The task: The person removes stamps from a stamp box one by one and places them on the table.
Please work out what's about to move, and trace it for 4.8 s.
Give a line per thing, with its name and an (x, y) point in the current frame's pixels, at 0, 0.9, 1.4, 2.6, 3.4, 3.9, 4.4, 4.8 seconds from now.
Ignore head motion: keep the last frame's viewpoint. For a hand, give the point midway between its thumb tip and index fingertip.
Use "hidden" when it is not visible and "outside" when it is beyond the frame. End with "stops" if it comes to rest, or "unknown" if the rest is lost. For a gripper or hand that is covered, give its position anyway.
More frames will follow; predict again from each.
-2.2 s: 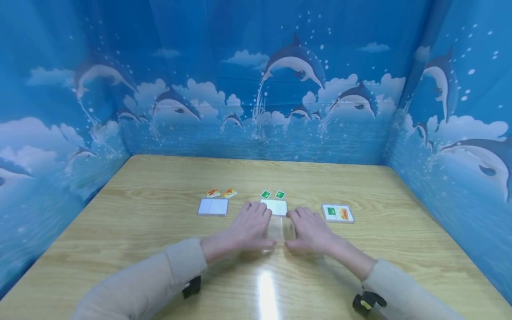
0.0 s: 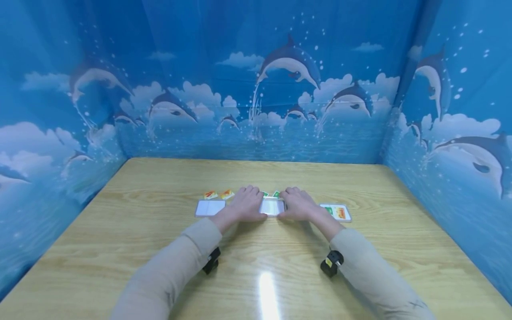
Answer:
left hand: (263, 206) (263, 207) (264, 208) (266, 207) (273, 203) (289, 203) (305, 204) (315, 208)
right hand: (277, 207) (276, 208) (276, 207) (274, 206) (288, 200) (307, 199) (328, 199) (337, 204)

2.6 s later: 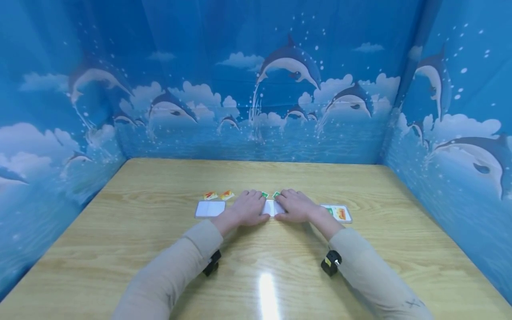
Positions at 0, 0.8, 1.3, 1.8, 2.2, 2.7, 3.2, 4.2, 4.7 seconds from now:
left hand: (266, 207) (273, 204) (290, 204) (306, 205) (316, 209) (326, 211) (328, 216) stops
right hand: (274, 207) (289, 201) (308, 200) (328, 200) (338, 205) (343, 208) (340, 213) stops

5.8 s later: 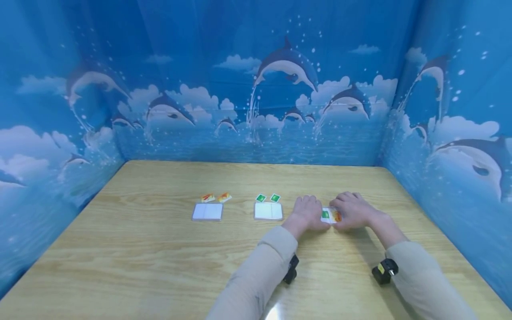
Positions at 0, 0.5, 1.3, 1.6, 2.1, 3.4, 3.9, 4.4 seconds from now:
clear plastic box lid: (331, 214) (331, 214) (331, 214) (331, 213) (334, 208) (339, 214) (341, 224) (337, 240)
right hand: (331, 216) (331, 216) (331, 215) (330, 214) (335, 210) (342, 217) (343, 228) (339, 241)

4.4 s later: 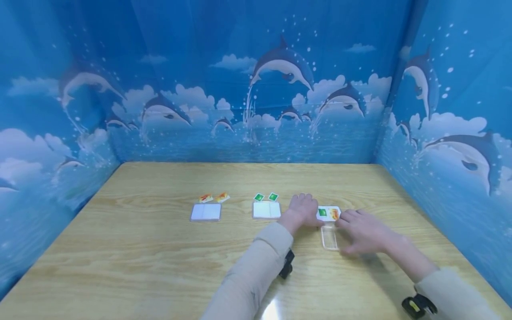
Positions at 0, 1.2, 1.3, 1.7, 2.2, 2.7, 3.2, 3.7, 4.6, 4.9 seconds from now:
right hand: (338, 239) (335, 243) (335, 242) (335, 225) (338, 208) (337, 203) (333, 210) (333, 212) (335, 210) (337, 209)

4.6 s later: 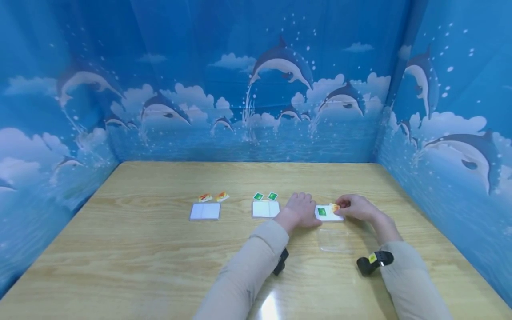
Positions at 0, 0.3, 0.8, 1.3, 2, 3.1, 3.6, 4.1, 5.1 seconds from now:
orange and yellow stamp: (335, 209) (336, 209) (336, 209) (336, 208) (332, 196) (316, 196) stops
right hand: (334, 209) (336, 208) (338, 207) (339, 205) (338, 195) (321, 194) (321, 193) (325, 192) (322, 205)

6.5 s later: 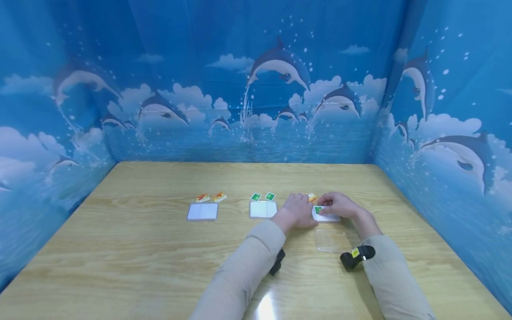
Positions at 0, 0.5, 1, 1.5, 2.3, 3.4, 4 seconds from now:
green stamp: (319, 210) (318, 210) (319, 207) (321, 205) (324, 201) stops
right hand: (318, 208) (318, 209) (318, 207) (321, 207) (324, 202) (328, 200) (327, 198)

